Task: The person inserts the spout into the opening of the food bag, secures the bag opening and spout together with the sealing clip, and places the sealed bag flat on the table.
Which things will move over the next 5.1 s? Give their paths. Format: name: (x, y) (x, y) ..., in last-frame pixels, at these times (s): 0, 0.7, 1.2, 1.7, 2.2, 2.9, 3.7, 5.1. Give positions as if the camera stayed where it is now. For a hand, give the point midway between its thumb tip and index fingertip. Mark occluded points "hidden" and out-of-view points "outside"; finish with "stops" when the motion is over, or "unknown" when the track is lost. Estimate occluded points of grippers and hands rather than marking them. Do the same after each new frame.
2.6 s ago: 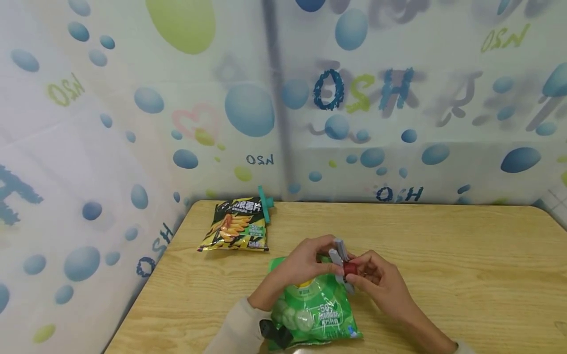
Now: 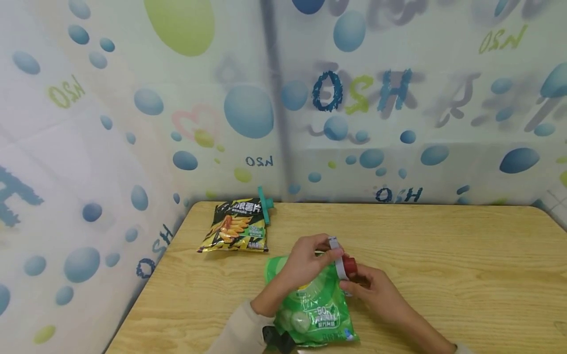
green Lay's chip bag: (311, 300) (311, 304) (311, 304) (310, 295) (311, 282) (319, 274) (320, 266) (320, 244)
gray sealing clip with red spout cap: (344, 265) (343, 269) (343, 270) (337, 258) (347, 249) (353, 240) (356, 239) (354, 225)
left hand: (338, 251) (335, 250) (335, 251) (329, 237) (304, 231) (286, 239) (279, 238) (285, 260)
right hand: (336, 276) (336, 285) (336, 285) (340, 282) (347, 276) (352, 268) (358, 263) (345, 270)

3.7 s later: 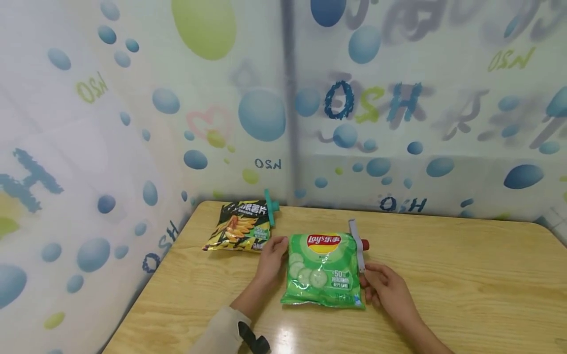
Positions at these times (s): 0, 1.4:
green Lay's chip bag: (323, 269) (325, 248)
gray sealing clip with red spout cap: (360, 245) (359, 231)
left hand: (284, 240) (289, 262)
right hand: (361, 269) (348, 275)

